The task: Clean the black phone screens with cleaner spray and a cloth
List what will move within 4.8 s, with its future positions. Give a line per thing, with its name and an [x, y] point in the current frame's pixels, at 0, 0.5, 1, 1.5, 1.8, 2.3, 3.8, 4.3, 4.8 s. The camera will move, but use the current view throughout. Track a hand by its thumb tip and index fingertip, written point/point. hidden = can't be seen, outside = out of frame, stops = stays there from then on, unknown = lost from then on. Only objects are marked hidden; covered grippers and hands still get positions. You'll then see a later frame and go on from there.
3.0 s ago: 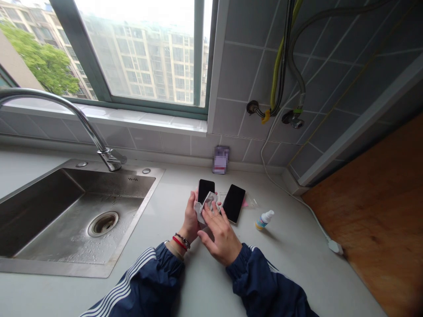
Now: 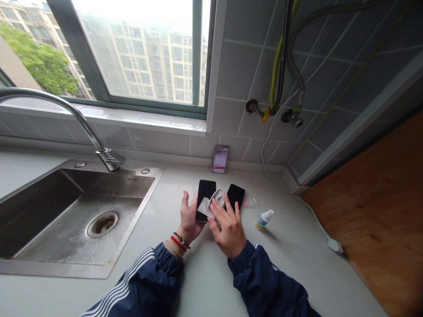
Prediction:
black phone with rounded corners: [206, 201] [214, 211] [217, 213] [216, 215] [218, 217] hidden [200, 199] [214, 203] [206, 201]
light grey cleaning cloth: [211, 203] [224, 193] [218, 195] [218, 195] [222, 194] [223, 193] [199, 211] [210, 201] [212, 202]
left hand: [189, 190]/[209, 186] [203, 195]/[220, 193] [209, 200]/[218, 195] [208, 199]/[217, 194] [211, 201]/[219, 195] unknown
right hand: [212, 218]/[208, 206] [220, 210]/[224, 192] [211, 219]/[213, 198] [212, 218]/[214, 197] [217, 213]/[221, 193] [219, 212]/[224, 192] [197, 242]/[193, 218] [204, 227]/[205, 204] [216, 216]/[213, 199]

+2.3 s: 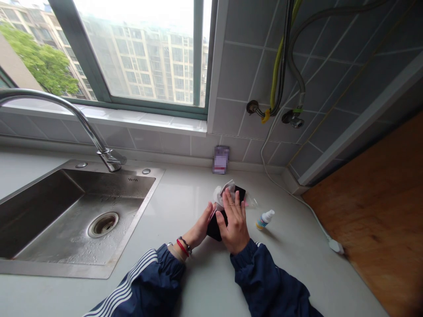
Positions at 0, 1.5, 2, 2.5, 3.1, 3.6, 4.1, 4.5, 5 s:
black phone with rounded corners: hidden [201, 199] [215, 203] [207, 201] [216, 214] [217, 208] [202, 198] [211, 205] [216, 210]
light grey cleaning cloth: [224, 194] [200, 211] [211, 201] [212, 202] [225, 193] [213, 199] [203, 207] [216, 197] [213, 198]
right hand: [220, 212]/[225, 192] [198, 242]/[194, 218] [205, 227]/[206, 204] [216, 216]/[214, 199] [220, 212]/[226, 192] [208, 227]/[204, 205] [205, 233]/[197, 216] [213, 217]/[216, 197] [208, 225]/[206, 203]

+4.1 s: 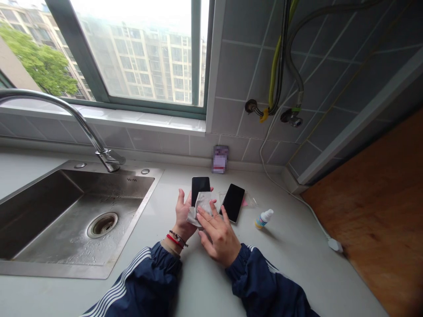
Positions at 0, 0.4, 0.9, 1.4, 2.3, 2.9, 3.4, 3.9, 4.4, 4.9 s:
black phone with rounded corners: [201, 197] [210, 205] [215, 209] [203, 200] [215, 211] [200, 198] [205, 198] [215, 193] [226, 190] [237, 191]
black phone with square corners: [232, 203] [232, 203] [232, 203] [232, 203] [232, 203] [232, 203] [232, 203] [232, 203] [232, 203] [221, 202]
light grey cleaning cloth: [202, 207] [215, 197] [212, 198] [209, 204] [218, 196] [217, 203] [223, 243] [227, 229] [230, 227] [231, 222]
left hand: [184, 188]/[204, 184] [198, 192]/[216, 189] [202, 195]/[217, 196] [188, 190]/[207, 186] [206, 198]/[214, 196] [194, 195]/[204, 190] [197, 196]/[207, 186] [204, 197]/[209, 197] [229, 207]/[221, 202] [233, 208]/[221, 195]
right hand: [204, 232]/[196, 215] [212, 217]/[215, 197] [207, 224]/[205, 202] [209, 221]/[205, 208] [218, 213]/[211, 200] [225, 209]/[222, 206] [212, 211]/[214, 220] [227, 202]/[225, 216] [233, 199]/[230, 213] [240, 201]/[236, 210]

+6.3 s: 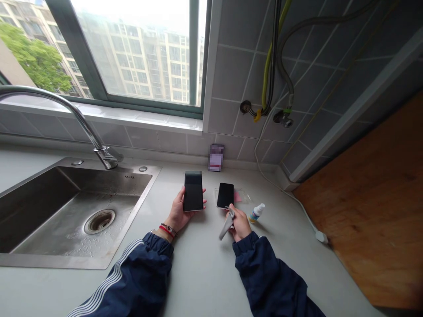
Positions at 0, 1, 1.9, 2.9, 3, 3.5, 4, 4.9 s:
black phone with square corners: [193, 191] [199, 194] [200, 194] [212, 213] [213, 217] [214, 215] stops
light grey cleaning cloth: [227, 225] [218, 225] [219, 215] stops
small white spray bottle: [256, 213] [256, 213] [256, 213] [251, 221] [250, 224] [241, 227] [234, 233] [238, 231]
left hand: [188, 187]/[200, 186] [188, 187]/[206, 189] [190, 188]/[206, 192] [192, 200]/[211, 202] [193, 202]/[211, 204] [196, 201]/[214, 204] stops
right hand: [229, 201]/[229, 214] [219, 212]/[218, 210] [257, 215]/[270, 206] [254, 208]/[242, 215] [256, 208]/[241, 219] [246, 209]/[235, 230] [229, 218]/[232, 240] [236, 216]/[235, 233]

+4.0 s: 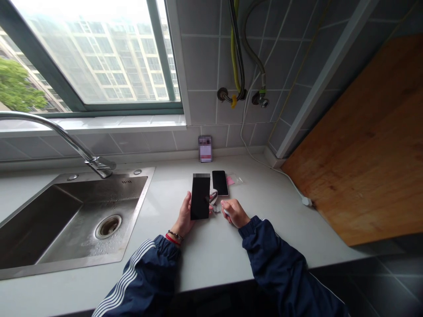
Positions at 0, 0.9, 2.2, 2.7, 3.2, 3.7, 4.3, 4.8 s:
black phone with square corners: [200, 196] [201, 196] [199, 196] [195, 194] [194, 195] [193, 194] [186, 192] [187, 192]
small white spray bottle: [227, 211] [230, 209] [220, 210] [245, 191] [241, 195] stops
left hand: [191, 191]/[208, 192] [189, 191]/[207, 191] [186, 190]/[202, 186] [178, 189]/[199, 186] [179, 189]/[199, 186] [178, 189]/[196, 184] [169, 189]/[189, 182] [171, 189]/[190, 182]
right hand: [220, 199]/[226, 218] [227, 196]/[229, 212] [220, 192]/[216, 213] [237, 184]/[238, 194] [236, 196]/[243, 189] [217, 200]/[217, 196] [215, 194]/[217, 193] [214, 192]/[216, 193]

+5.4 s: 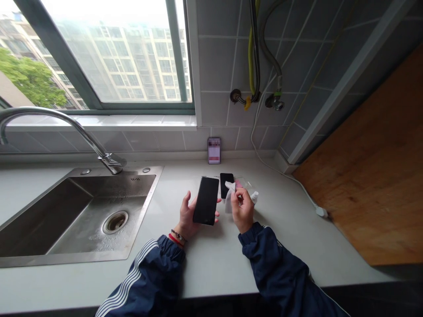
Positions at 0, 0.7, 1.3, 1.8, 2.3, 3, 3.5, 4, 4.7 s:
black phone with square corners: [206, 201] [206, 201] [208, 209] [205, 198] [209, 211] [206, 198] [209, 209] stops
light grey cleaning cloth: [231, 195] [209, 193] [214, 187] [203, 208] [209, 186] [200, 207] [211, 192] [208, 190] [210, 196]
left hand: [191, 192]/[212, 190] [191, 191]/[209, 188] [194, 191]/[215, 192] [188, 190]/[209, 189] [194, 192]/[215, 192] [187, 190]/[211, 191] [197, 192]/[216, 195] [200, 193]/[215, 193] [200, 194]/[217, 198]
right hand: [234, 194]/[234, 199] [213, 211]/[207, 204] [221, 204]/[216, 189] [200, 237]/[196, 218] [208, 210]/[206, 191] [200, 231]/[194, 213] [208, 216]/[205, 196] [209, 213]/[205, 195] [210, 213]/[205, 197]

